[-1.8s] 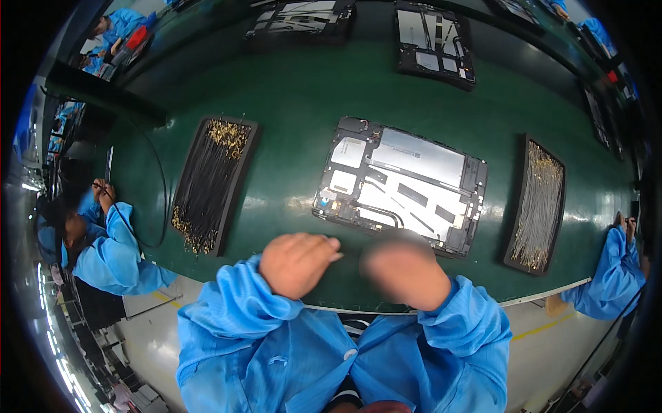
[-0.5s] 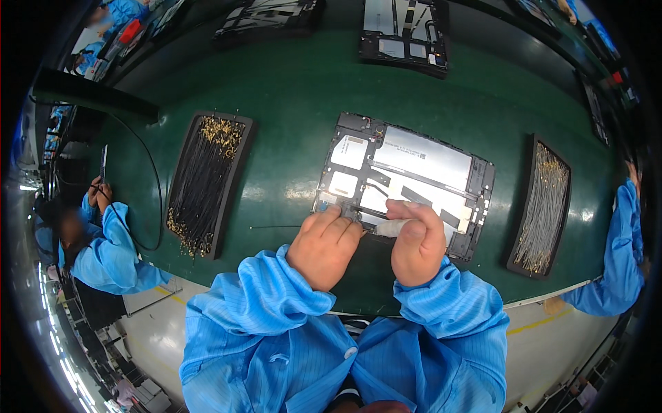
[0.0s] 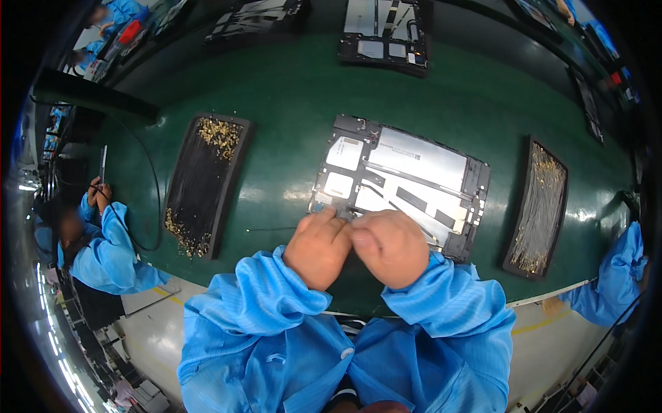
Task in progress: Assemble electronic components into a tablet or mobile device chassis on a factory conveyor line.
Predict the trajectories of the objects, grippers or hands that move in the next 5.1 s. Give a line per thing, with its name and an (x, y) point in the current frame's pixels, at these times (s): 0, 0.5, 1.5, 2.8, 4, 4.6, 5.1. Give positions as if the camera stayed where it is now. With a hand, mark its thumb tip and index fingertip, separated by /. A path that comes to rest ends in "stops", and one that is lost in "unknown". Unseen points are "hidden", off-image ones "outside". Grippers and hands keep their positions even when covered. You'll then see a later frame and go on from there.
open tablet chassis: (385, 32) (385, 32) (385, 32) (385, 32) (275, 25) (271, 23) (276, 3)
white-handled pressing tool: (392, 216) (391, 207) (392, 209) (375, 198) hidden hidden hidden
thin black antenna cable: (298, 228) (315, 219) (327, 233) hidden (393, 138) stops
left hand: (345, 241)/(349, 224) (290, 208)/(304, 216) (317, 243)/(321, 237) (333, 250)/(336, 243) (245, 53)/(245, 75) (248, 49)/(254, 61) (249, 41)/(253, 42)
right hand: (358, 228)/(362, 221) (410, 178)/(395, 178) (414, 175)/(399, 169) (361, 202)/(362, 188) (456, 285)/(459, 278) (451, 291)/(454, 282) (445, 284)/(450, 278)

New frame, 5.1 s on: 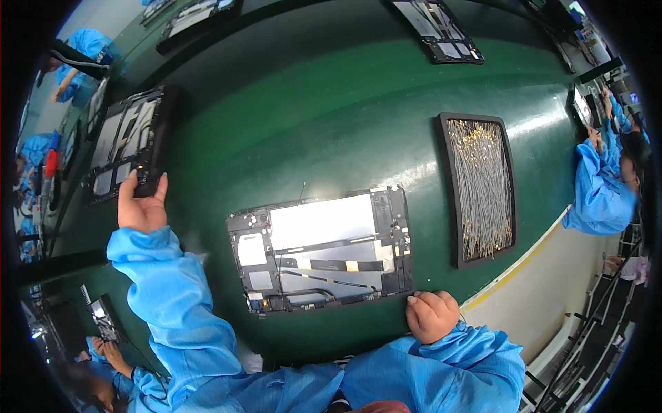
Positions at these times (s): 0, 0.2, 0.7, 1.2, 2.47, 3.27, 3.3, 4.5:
open tablet chassis: (126, 142) (196, 119) (486, 152) (480, 151) stops
white-handled pressing tool: hidden hidden hidden hidden hidden (386, 293) (386, 293) (427, 293)
thin black antenna cable: (300, 212) (300, 212) (300, 212) (300, 212) (300, 212) (300, 212) (300, 212) (285, 224)
thin gray antenna cable: hidden hidden hidden (481, 235) (354, 343) (320, 292) (321, 292) hidden
left hand: (133, 174)/(137, 170) (179, 190)/(177, 170) (439, 187)/(407, 176) (345, 285)/(335, 263) (385, 355)/(398, 350) (343, 302)/(349, 291) (343, 302)/(350, 291) (252, 263)/(249, 251)
right hand: (413, 302)/(413, 299) (411, 301)/(412, 297) (489, 267)/(498, 255) (481, 258)/(483, 250) (408, 354)/(400, 354) (403, 278)/(408, 255) (403, 280)/(408, 257) (433, 256)/(430, 238)

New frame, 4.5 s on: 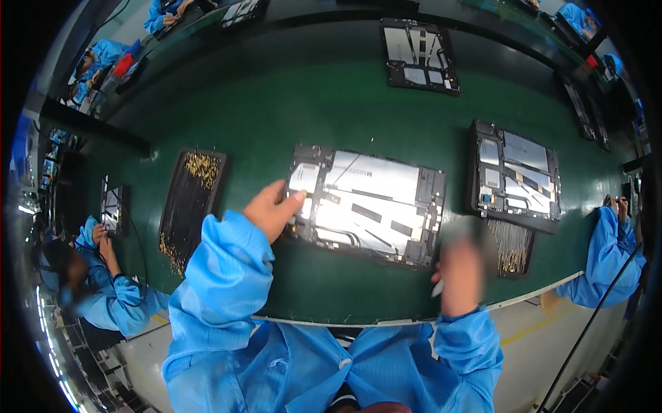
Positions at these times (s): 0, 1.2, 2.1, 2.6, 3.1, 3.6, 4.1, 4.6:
open tablet chassis: (364, 204) (211, 93) stops
open tablet chassis: (419, 57) (419, 57) (355, 141) (353, 200) stops
white-handled pressing tool: (440, 285) (388, 176) (371, 260) (359, 304) (347, 280) (355, 286) (364, 251) (343, 236)
thin black antenna cable: hidden hidden hidden hidden (200, 205) (259, 251) (264, 242) (259, 241)
left hand: (301, 193)/(298, 189) (328, 138)/(327, 136) (310, 178)/(325, 172) (228, 186)/(221, 183) (231, 206)/(227, 202) (297, 268)/(301, 253) (315, 249)/(315, 239) (317, 250)/(317, 240)
right hand: (456, 247)/(457, 235) (391, 129)/(391, 134) (331, 238)/(325, 250) (330, 282)/(327, 289) (332, 248)/(325, 258) (329, 256)/(325, 268) (363, 209)/(358, 207) (354, 227)/(357, 212)

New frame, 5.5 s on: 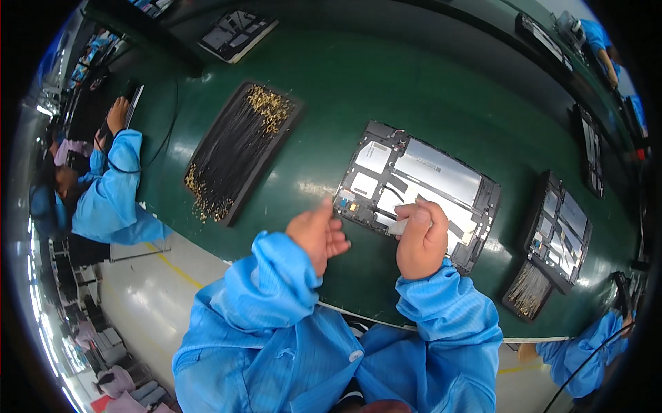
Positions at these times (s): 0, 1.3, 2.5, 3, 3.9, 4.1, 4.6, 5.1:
open tablet chassis: (418, 194) (418, 194) (418, 194) (418, 194) (418, 194) (418, 194) (418, 194) (411, 171)
white-handled pressing tool: (401, 226) hidden hidden (457, 281) (456, 258) (457, 265) (458, 280) (456, 249)
thin gray antenna cable: hidden hidden (440, 294) (393, 232) (392, 231) hidden hidden hidden
thin black antenna cable: (339, 214) hidden (415, 164) (415, 164) (415, 164) (415, 164) hidden hidden
left hand: (327, 201)/(333, 214) (334, 211)/(334, 224) (396, 325)/(418, 317) (406, 248)/(417, 240) (402, 250)/(416, 241) (401, 249)/(413, 241) (357, 115)/(350, 90) (344, 101)/(349, 106)
right hand: (411, 213)/(412, 204) (378, 192)/(378, 195) (431, 349)/(432, 342) (475, 251)/(469, 241) (465, 255)/(472, 242) (435, 247)/(441, 240) (479, 262)/(473, 248) (480, 220)/(470, 215)

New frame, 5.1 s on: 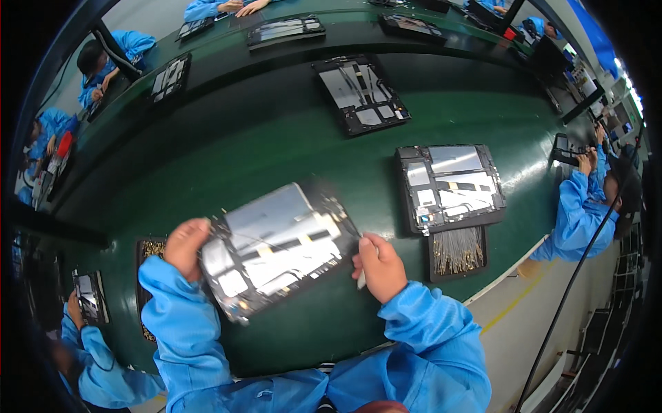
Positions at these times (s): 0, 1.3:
open tablet chassis: (277, 248) (149, 155)
open tablet chassis: (360, 93) (302, 170)
white-handled pressing tool: (363, 273) (318, 262)
left hand: (205, 224)/(212, 223) (264, 221)/(263, 215)
right hand: (363, 239)/(359, 236) (307, 222)/(302, 234)

